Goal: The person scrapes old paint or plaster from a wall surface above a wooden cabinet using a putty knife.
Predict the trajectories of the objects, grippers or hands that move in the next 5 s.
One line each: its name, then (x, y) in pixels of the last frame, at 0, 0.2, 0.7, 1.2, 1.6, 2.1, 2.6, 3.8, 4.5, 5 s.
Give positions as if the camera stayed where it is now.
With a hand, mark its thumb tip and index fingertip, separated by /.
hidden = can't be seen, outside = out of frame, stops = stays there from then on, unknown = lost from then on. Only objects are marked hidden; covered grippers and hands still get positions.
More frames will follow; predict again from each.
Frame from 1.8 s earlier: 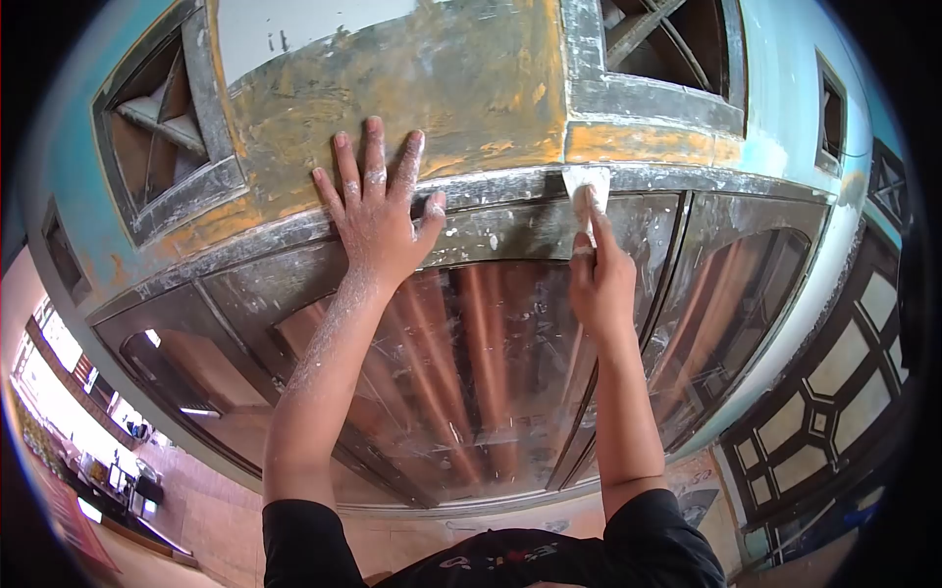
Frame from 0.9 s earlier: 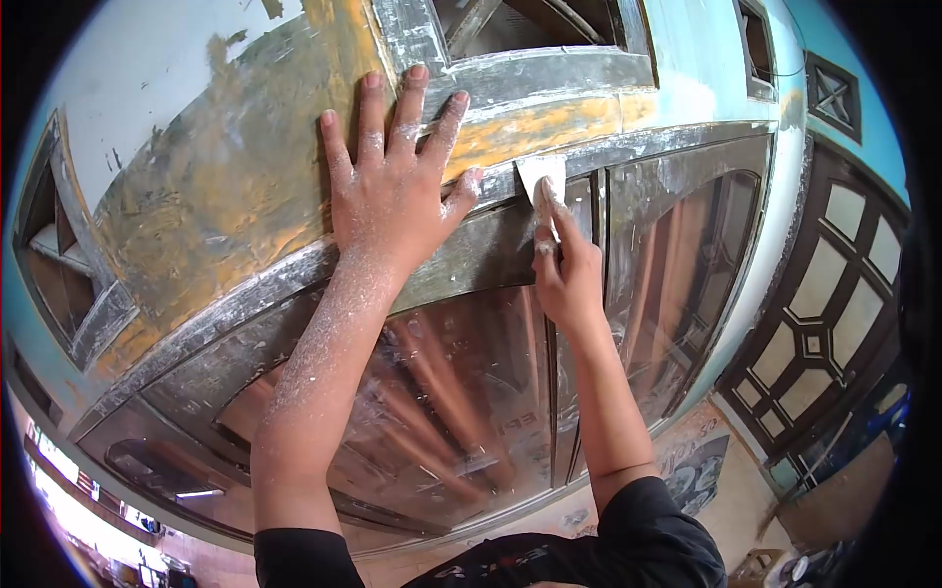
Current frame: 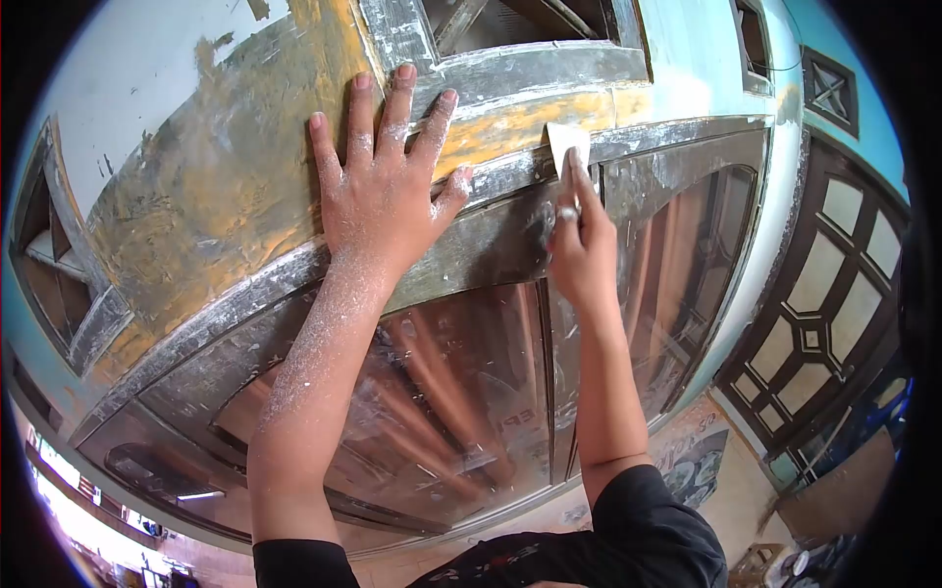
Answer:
putty knife with yellow handle: (570, 162) (593, 153) (576, 148) (635, 121) (456, 175) (327, 94) (258, 80) (185, 159) (141, 192) (95, 271)
right hand: (563, 213)/(567, 162) (582, 199)/(587, 152) (575, 192)/(572, 148) (632, 150)/(627, 113) (480, 227)/(463, 182) (347, 138)/(332, 92) (262, 92)/(260, 57) (183, 191)/(184, 139) (143, 204)/(145, 184) (107, 241)/(115, 186)

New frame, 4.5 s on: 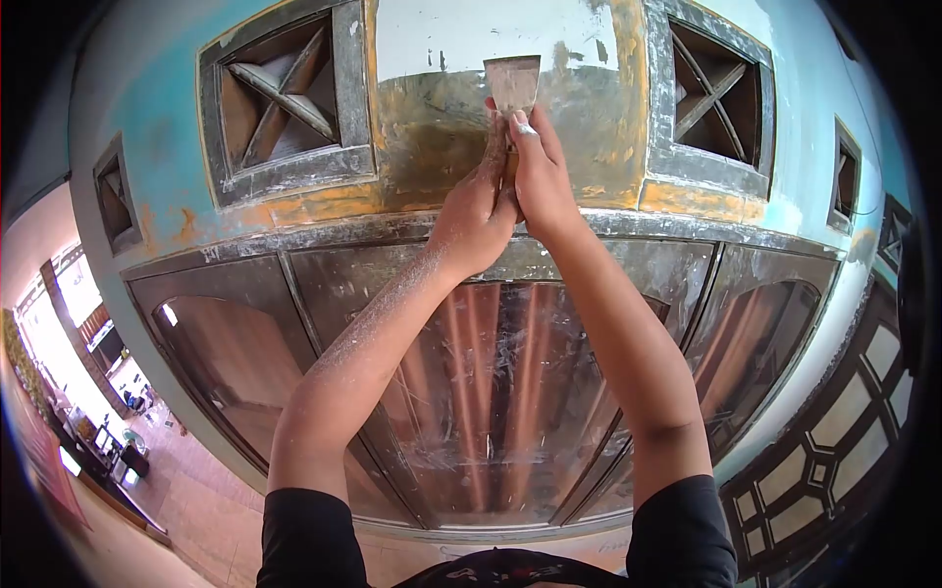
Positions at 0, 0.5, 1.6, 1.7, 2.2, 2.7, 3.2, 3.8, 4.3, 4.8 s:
putty knife with yellow handle: (514, 106) (394, 121) (374, 122) (374, 123) (376, 123) (380, 124) (365, 107) (382, 22) outside outside
left hand: (509, 186)/(475, 109) (409, 162)/(378, 96) (385, 152)/(365, 105) (384, 152)/(365, 103) (386, 153)/(372, 101) (390, 150)/(375, 100) (370, 152)/(360, 104) (387, 52)/(379, 17) outside outside
right hand: (520, 115)/(504, 101) (469, 111)/(473, 82) (534, 69)/(544, 34) (534, 70)/(542, 35) unknown

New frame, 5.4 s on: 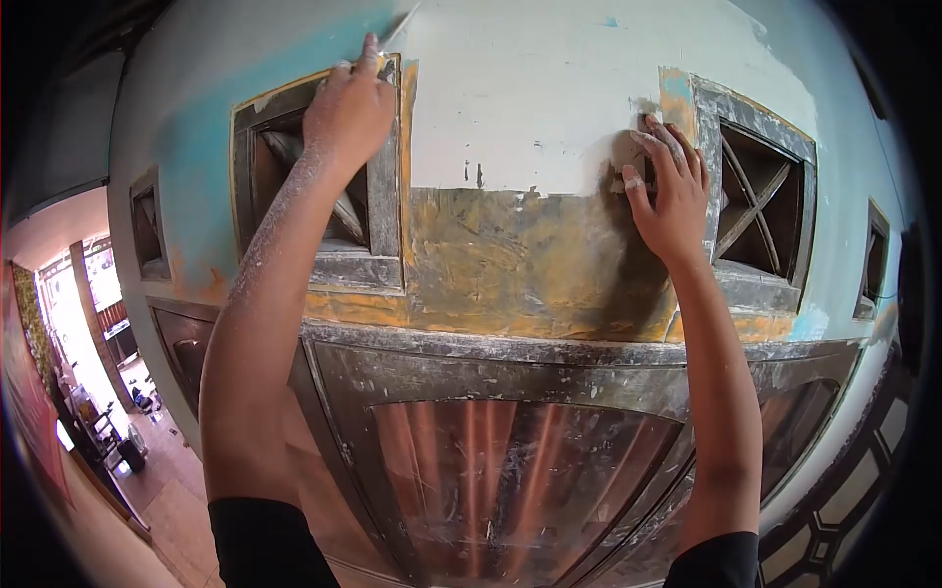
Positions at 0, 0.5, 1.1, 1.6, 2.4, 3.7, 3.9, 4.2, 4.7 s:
putty knife with yellow handle: (383, 47) (433, 60) (396, 76) (395, 56) (383, 23) (437, 43) (437, 28) (453, 22) (481, 12)
left hand: (377, 78)/(363, 39) (422, 106)/(401, 67) (395, 117)/(383, 83) (405, 91)/(390, 66) (399, 22)/(384, 8) (448, 66)/(426, 37) (443, 44)/(418, 33) outside (483, 19)/(454, 14)
right hand: (632, 169)/(639, 134) (639, 173)/(639, 139) (645, 177)/(642, 145) (640, 173)/(641, 145) (641, 173)/(642, 150) (643, 180)/(647, 161) (642, 179)/(646, 160) (642, 180)/(643, 161) (641, 190)/(643, 168)

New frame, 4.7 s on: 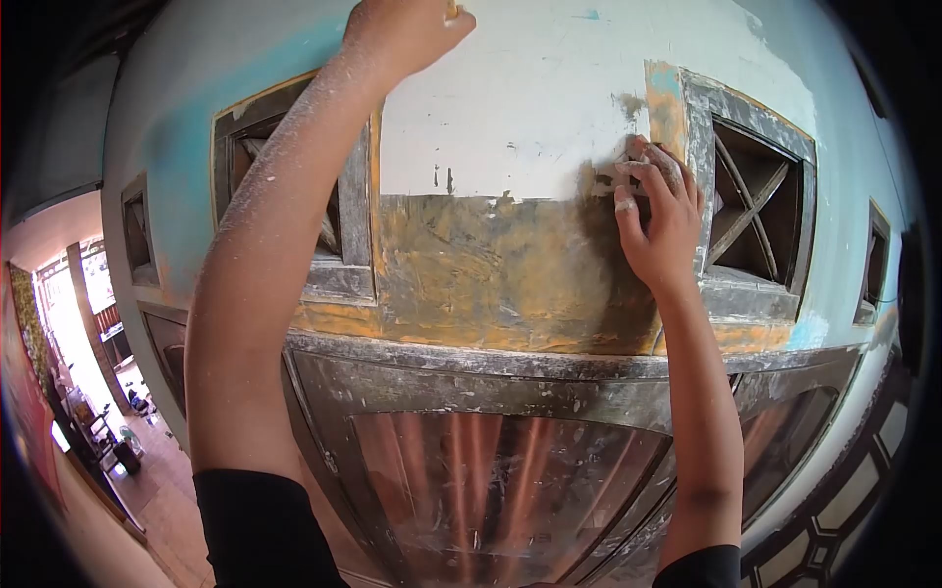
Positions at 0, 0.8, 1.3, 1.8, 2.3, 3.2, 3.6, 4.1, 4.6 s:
putty knife with yellow handle: (450, 9) hidden hidden hidden (546, 5) (733, 153) (682, 114) (678, 39) (680, 41)
left hand: (451, 16)/(423, 13) outside (498, 6)/(471, 4) outside (547, 16)/(514, 17) (673, 228)/(656, 148) (579, 179)/(579, 117) (576, 180)/(579, 118) (574, 192)/(580, 128)
right hand: (625, 193)/(628, 169) (627, 195)/(631, 169) (627, 198)/(633, 172) (627, 199)/(631, 172) (628, 197)/(640, 157) (697, 178)/(675, 169) (693, 151)/(707, 137) (675, 43)/(688, 36) (691, 64)/(707, 55)

